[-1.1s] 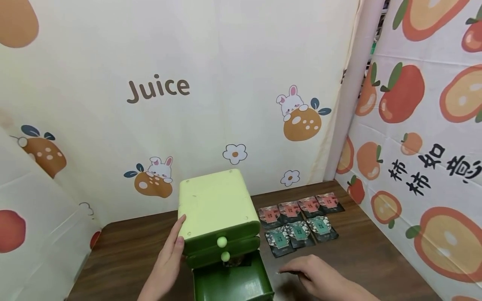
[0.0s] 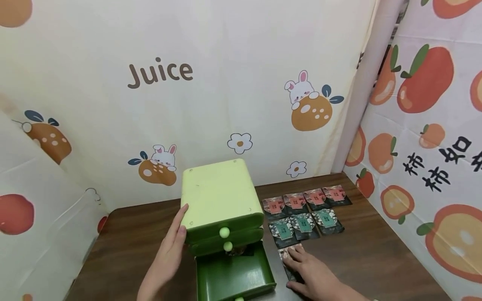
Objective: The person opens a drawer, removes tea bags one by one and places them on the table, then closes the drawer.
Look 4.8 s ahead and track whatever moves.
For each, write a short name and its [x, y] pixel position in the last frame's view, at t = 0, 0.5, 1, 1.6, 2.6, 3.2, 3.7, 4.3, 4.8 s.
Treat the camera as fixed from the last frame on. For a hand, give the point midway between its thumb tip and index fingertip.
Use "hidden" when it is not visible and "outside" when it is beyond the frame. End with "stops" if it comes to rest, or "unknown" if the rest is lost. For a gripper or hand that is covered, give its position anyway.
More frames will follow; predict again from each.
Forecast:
beige and black tea bag: [240, 250] [240, 250] hidden hidden hidden [246, 276] [299, 265] [316, 243] [320, 253]
right hand: [283, 275] [286, 271] [236, 278] [235, 263] [237, 260] [253, 277] [310, 271] [323, 250] [320, 263]

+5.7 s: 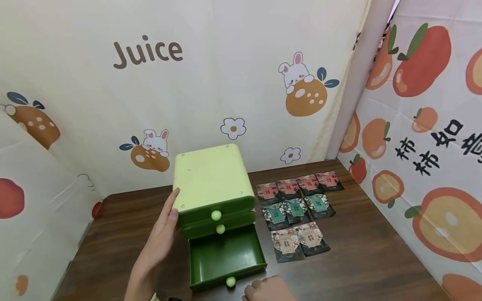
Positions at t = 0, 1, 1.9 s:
dark green drawer with round knob: [227, 258] [222, 247] [222, 236]

